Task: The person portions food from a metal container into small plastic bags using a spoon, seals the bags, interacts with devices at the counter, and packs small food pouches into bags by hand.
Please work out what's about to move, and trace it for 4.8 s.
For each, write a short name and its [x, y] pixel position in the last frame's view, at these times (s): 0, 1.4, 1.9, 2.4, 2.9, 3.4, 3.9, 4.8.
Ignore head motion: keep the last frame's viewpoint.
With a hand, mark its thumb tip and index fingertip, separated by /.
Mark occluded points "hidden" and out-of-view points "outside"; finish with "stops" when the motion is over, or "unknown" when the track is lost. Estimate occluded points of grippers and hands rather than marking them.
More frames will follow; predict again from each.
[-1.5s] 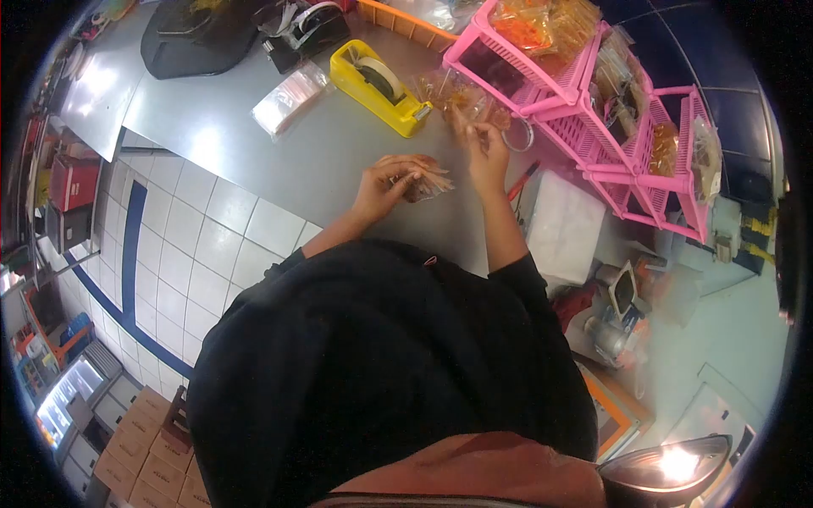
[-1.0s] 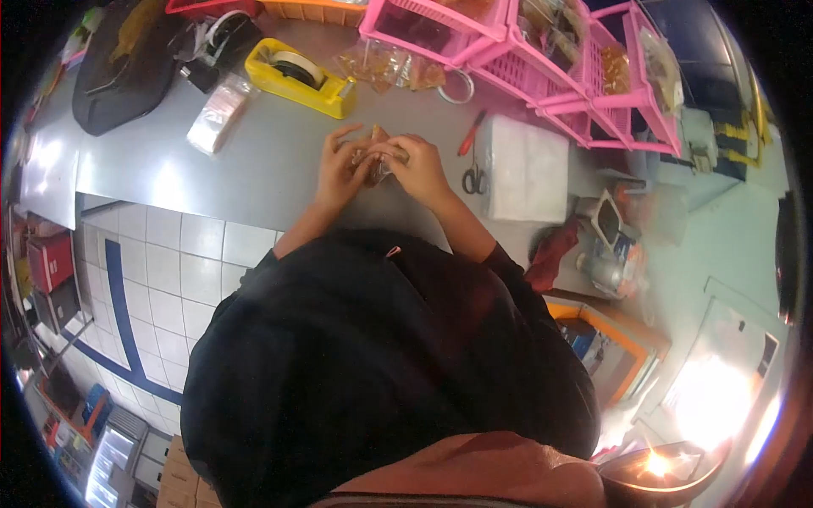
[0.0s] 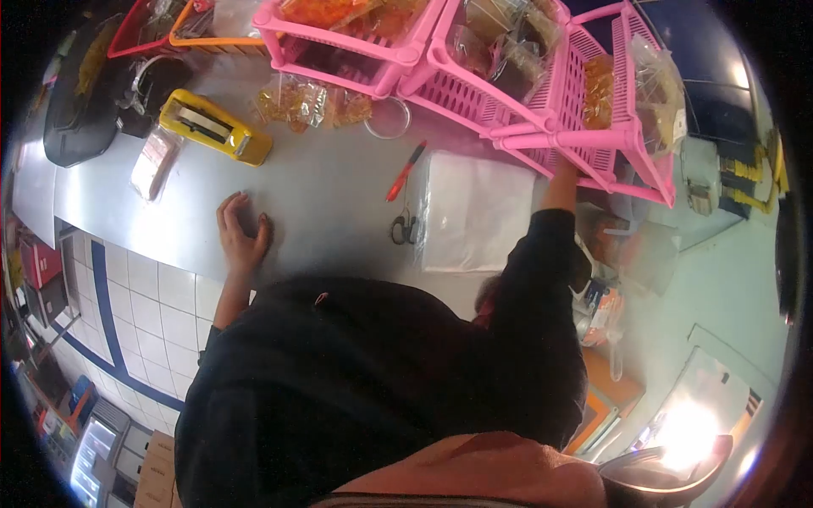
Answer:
thin white tape roll: [387, 117] hidden hidden hidden [334, 166] [309, 169] [404, 198] [325, 227]
small zip pouch of orange food: hidden hidden [307, 114] [298, 125] [278, 146] [251, 168] [229, 170] [157, 156]
small clear pouch of orange food: hidden hidden hidden hidden hidden [304, 174] [344, 182] [316, 262]
left hand: [259, 214]/[245, 196] [288, 172]/[265, 130] [275, 146]/[235, 118] [286, 135]/[280, 119] [260, 145]/[259, 138] [227, 171]/[225, 161] [226, 181]/[227, 172] [144, 173]/[153, 164]
right hand: [577, 129]/[590, 126] [333, 109]/[324, 84] [324, 113]/[319, 104] [317, 118]/[306, 108] [291, 139]/[292, 124] [310, 170]/[309, 163] [369, 172]/[365, 167] [332, 264]/[332, 256]

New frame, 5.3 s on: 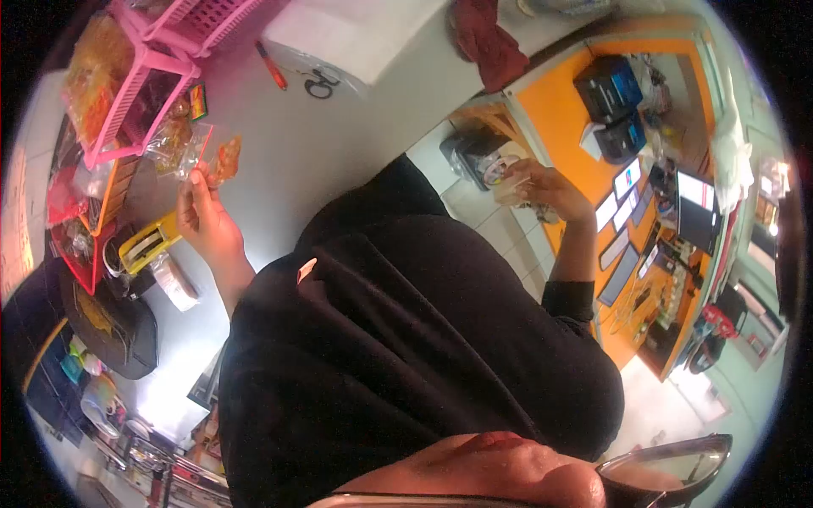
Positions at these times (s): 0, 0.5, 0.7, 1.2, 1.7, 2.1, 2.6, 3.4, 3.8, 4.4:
small zip pouch of orange food: [216, 157] [297, 175] [308, 184] [267, 201] [203, 224] [208, 209] [210, 216] [214, 224] [207, 222] [228, 236]
small clear pouch of orange food: hidden hidden hidden hidden [148, 166] [157, 161] [155, 200] [201, 231] [196, 225] [216, 242]
small clear pouch of orange food: hidden hidden hidden hidden [147, 182] [147, 182] [147, 182] [171, 174] [184, 215] [188, 224]
left hand: [193, 180]/[199, 169] [273, 190]/[284, 185] [282, 198]/[291, 195] [255, 211]/[257, 202] [213, 231]/[208, 230] [218, 221]/[212, 219] [213, 224]/[206, 223] [221, 232]/[209, 233] [211, 231]/[181, 244] [233, 234]/[218, 236]
right hand: [521, 193]/[510, 181] [516, 184]/[515, 181] [510, 190]/[507, 182] [270, 189]/[263, 182] [167, 181]/[157, 174] [156, 153]/[141, 149] [158, 184]/[154, 184] [157, 168]/[155, 174] [179, 202]/[179, 200] [217, 229]/[215, 227]

